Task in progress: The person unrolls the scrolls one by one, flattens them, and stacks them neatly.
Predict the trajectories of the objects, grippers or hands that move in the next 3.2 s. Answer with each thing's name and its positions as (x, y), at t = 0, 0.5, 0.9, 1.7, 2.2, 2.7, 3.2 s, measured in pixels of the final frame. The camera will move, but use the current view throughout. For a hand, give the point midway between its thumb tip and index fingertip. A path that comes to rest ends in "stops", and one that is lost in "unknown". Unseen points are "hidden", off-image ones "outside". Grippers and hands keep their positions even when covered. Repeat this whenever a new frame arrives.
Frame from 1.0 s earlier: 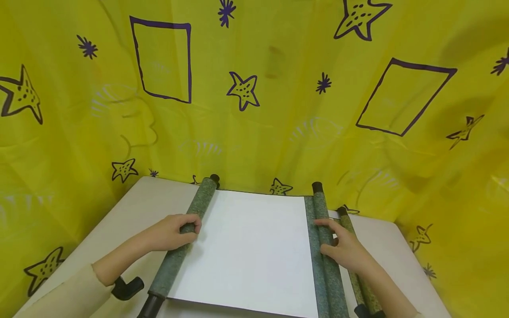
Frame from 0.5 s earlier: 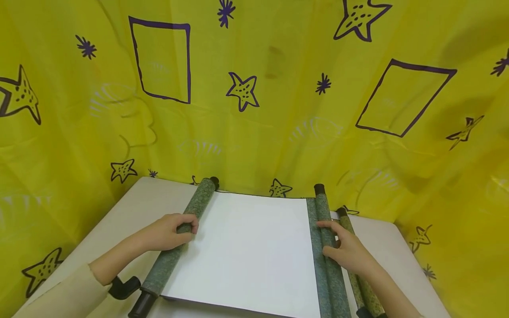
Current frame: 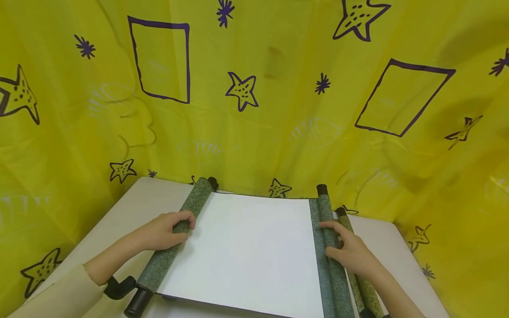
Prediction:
left hand: (192, 233) (186, 233) (187, 229) (181, 229) (178, 229) (178, 226) (175, 224)
right hand: (326, 236) (329, 236) (330, 236) (336, 239) (338, 242) (341, 244) (336, 243)

